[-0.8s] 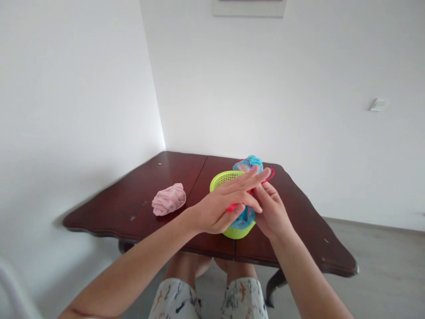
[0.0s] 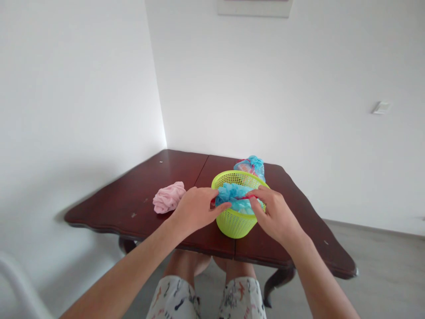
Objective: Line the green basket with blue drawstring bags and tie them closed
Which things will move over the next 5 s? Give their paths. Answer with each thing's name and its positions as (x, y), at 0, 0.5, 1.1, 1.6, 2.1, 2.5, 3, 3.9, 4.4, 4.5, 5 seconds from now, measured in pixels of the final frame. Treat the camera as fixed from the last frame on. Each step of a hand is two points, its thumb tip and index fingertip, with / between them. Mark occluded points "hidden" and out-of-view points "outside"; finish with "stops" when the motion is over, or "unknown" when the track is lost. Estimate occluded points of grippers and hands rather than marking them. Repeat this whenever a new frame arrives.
filled blue drawstring bag: (237, 198) (234, 193) (238, 184) (266, 148) (245, 156) (229, 158) (215, 153) (218, 169) stops
pink cloth: (169, 197) (169, 197) (169, 197) (169, 197) (169, 197) (169, 197) (169, 197) (169, 197) (177, 199) (179, 203) (186, 205)
left hand: (230, 203)/(214, 207) (234, 196)/(228, 200) (232, 215)/(229, 194) (222, 217)/(208, 187) (225, 230)/(216, 200) (224, 227)/(217, 200) (222, 226)/(217, 200) (209, 210)/(208, 198) (175, 204)/(172, 195) (177, 208)/(174, 200) (183, 209)/(180, 200)
right hand: (249, 196)/(250, 209) (238, 196)/(247, 208) (257, 167)/(261, 159) (278, 154)/(286, 131) (247, 152)/(248, 140) (233, 144)/(233, 140) (228, 143)/(228, 141) (277, 243)/(275, 238) (276, 249)/(272, 240) (277, 249)/(272, 241) (271, 255)/(268, 245)

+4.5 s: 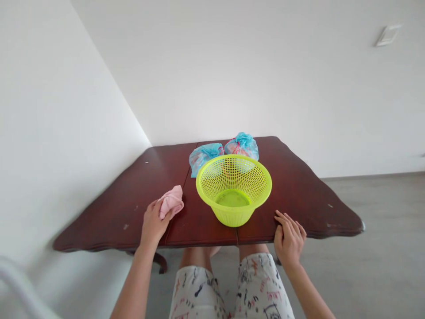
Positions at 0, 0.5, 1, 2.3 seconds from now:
pink cloth: (171, 202) (180, 203) (180, 174) (254, 263)
left hand: (170, 209)/(166, 200) (177, 208)/(173, 199) (182, 178)/(174, 173) (237, 280)/(235, 250)
right hand: (280, 225)/(275, 218) (275, 232)/(272, 223) (275, 233)/(271, 223) (246, 269)/(253, 238)

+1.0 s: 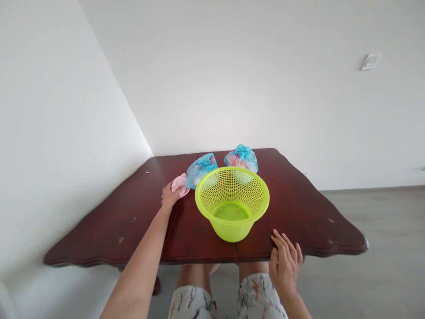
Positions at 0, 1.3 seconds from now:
pink cloth: (180, 184) (252, 281)
left hand: (181, 189)/(174, 184) (234, 303)/(233, 268)
right hand: (275, 249)/(271, 238) (244, 289)/(251, 254)

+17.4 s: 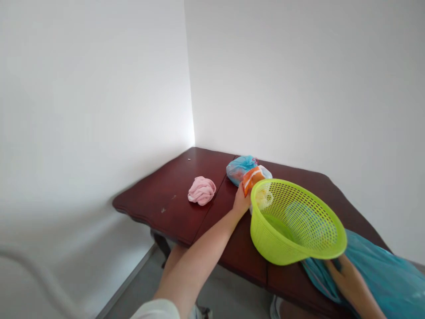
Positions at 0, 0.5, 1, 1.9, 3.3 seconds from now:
orange and white wrappers: (254, 182) (240, 194) (239, 195) (240, 197) (213, 159)
empty blue drawstring bag: (372, 273) (377, 280) (382, 287) (375, 286) (382, 276)
left hand: (253, 187)/(250, 181) (233, 194)/(231, 187) (234, 196)/(232, 190) (236, 197)/(234, 191) (216, 166)/(205, 155)

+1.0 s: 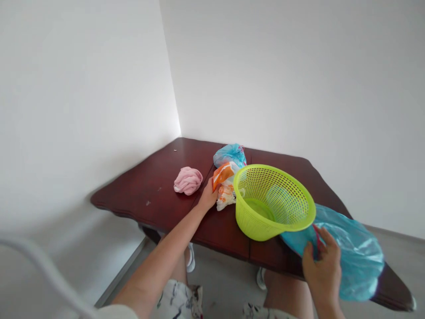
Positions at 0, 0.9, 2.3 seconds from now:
orange and white wrappers: (225, 183) (226, 184) (198, 148)
empty blue drawstring bag: (342, 248) (338, 247) (343, 239)
left hand: (220, 184)/(218, 178) (222, 184)/(220, 178) (201, 156)/(189, 145)
right hand: (306, 243)/(319, 229) (304, 236)/(297, 226) unknown

